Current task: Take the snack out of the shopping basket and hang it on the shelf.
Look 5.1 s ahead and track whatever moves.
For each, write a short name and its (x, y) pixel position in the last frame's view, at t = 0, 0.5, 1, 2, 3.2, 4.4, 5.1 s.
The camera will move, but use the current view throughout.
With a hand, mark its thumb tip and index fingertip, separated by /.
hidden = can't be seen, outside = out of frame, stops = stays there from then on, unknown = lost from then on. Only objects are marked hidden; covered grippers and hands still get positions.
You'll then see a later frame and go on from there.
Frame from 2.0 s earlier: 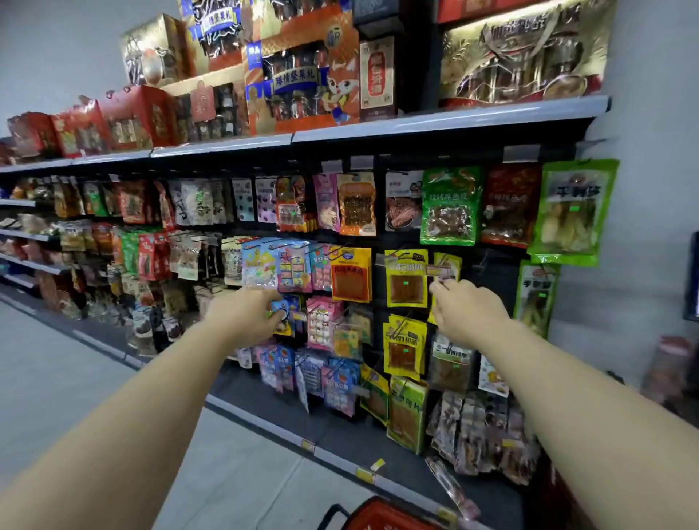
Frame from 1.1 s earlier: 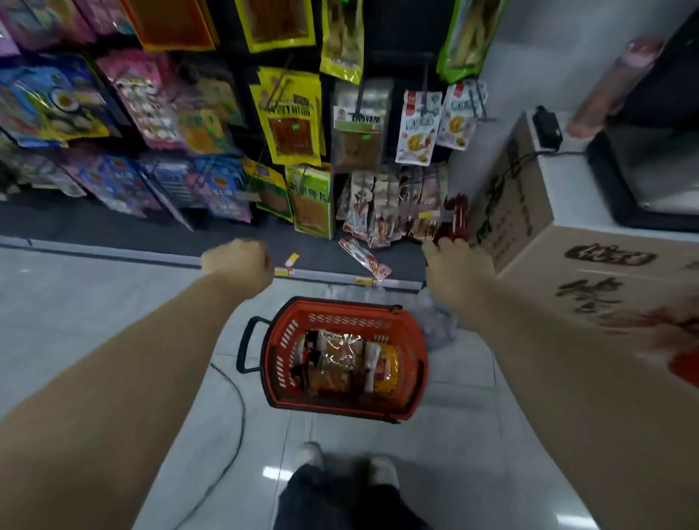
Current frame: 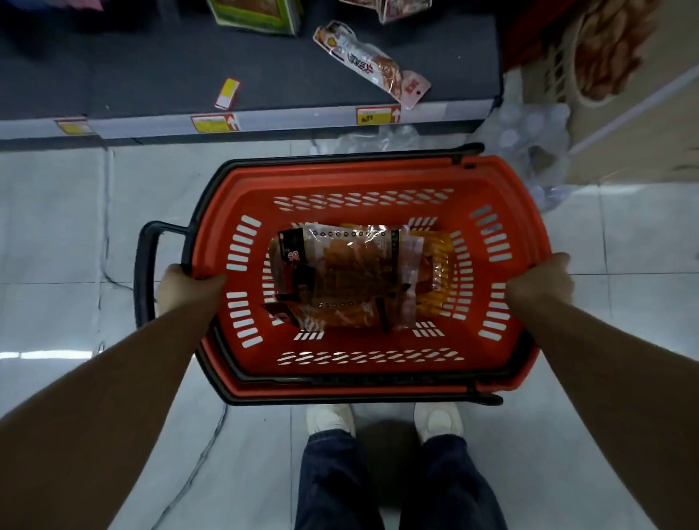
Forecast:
left hand: (226, 274)/(203, 273) (144, 292)/(119, 297) unknown
right hand: (514, 272)/(540, 266) (521, 203)/(541, 194) unknown

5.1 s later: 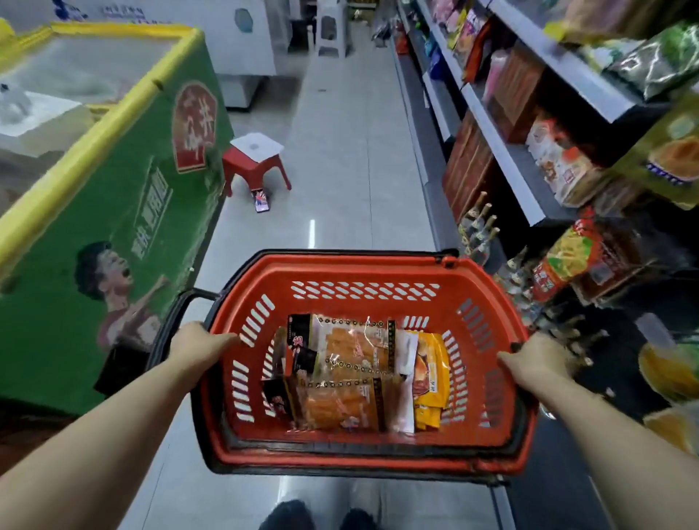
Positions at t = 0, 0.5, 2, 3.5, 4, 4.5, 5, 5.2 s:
red plastic shopping basket: (366, 366) (366, 350) (372, 348) (371, 350) (371, 350) (371, 350) hidden hidden
clear spicy strip packet with red-black top: (331, 404) (331, 404) (331, 404) (371, 341) (399, 298) (490, 161) outside outside
left hand: (240, 335)/(221, 340) (291, 352)/(279, 350) (313, 347)/(298, 341) (357, 338)/(357, 337) (384, 292)/(383, 292) (464, 141)/(467, 144) outside outside
right hand: (498, 353)/(517, 365) (445, 359)/(464, 361) (430, 368)/(447, 367) (379, 347)/(379, 345) (411, 305)/(414, 316) (517, 168)/(520, 178) outside outside

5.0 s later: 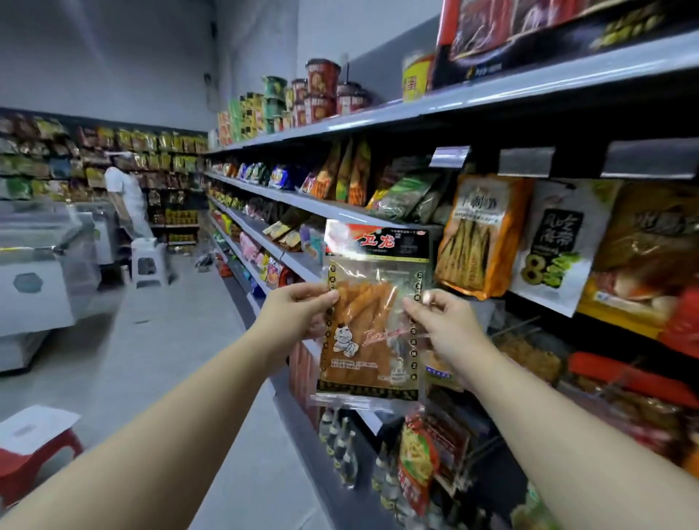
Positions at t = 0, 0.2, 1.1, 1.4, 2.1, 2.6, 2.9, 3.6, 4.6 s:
clear spicy strip packet with red-black top: (371, 317) (381, 301) (612, 335) outside hidden hidden hidden hidden hidden
left hand: (338, 293)/(339, 294) (354, 278)/(349, 278) (586, 298)/(584, 297) outside unknown
right hand: (394, 297)/(407, 315) (407, 285)/(414, 297) outside outside unknown

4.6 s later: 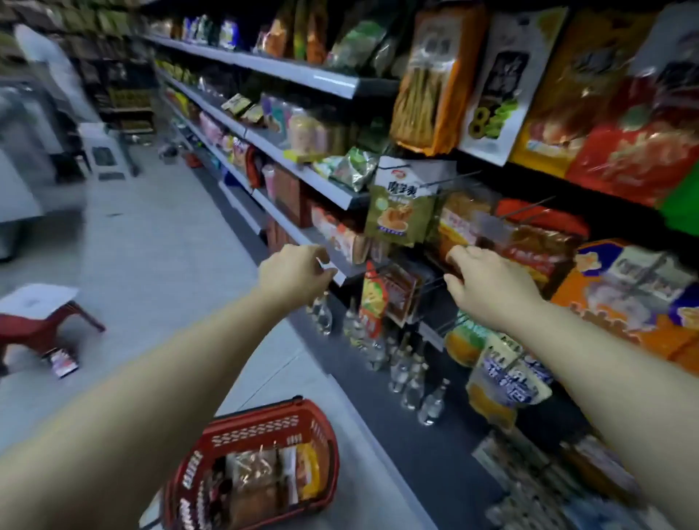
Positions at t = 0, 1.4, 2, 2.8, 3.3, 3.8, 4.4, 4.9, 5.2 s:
clear spicy strip packet with red-black top: hidden (237, 512) (253, 477) (253, 351) (297, 200) (630, 201) outside outside outside
left hand: (333, 266)/(328, 267) outside (238, 477)/(235, 475) (232, 350)/(230, 355) (272, 189)/(270, 196) (583, 156)/(560, 176) outside outside outside
right hand: (443, 266)/(448, 255) (233, 509)/(229, 507) (259, 470)/(258, 471) (269, 355)/(268, 360) (311, 194)/(321, 216) outside/(679, 208) unknown

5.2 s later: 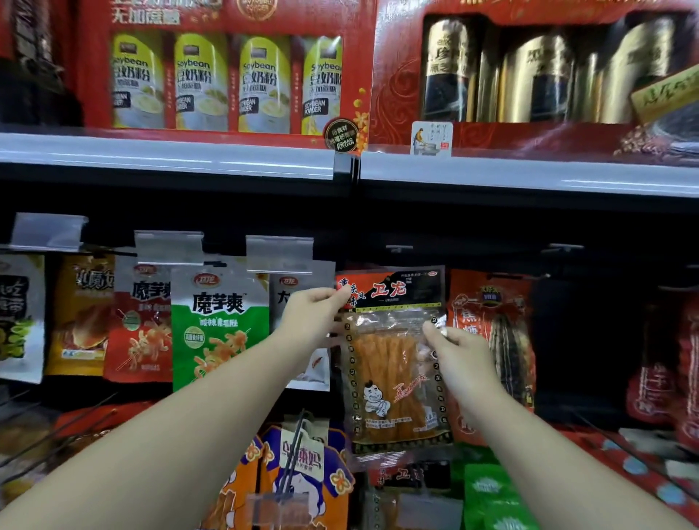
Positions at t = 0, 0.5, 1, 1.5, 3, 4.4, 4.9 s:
clear spicy strip packet with red-black top: (395, 364) (398, 359) (391, 349) (385, 341) stops
left hand: (351, 286)/(353, 297) (357, 280)/(359, 289) (355, 281)/(354, 288) (314, 317)/(305, 325) unknown
right hand: (426, 321)/(426, 358) (432, 301)/(421, 327) (420, 302)/(412, 325) (410, 320)/(422, 303) unknown

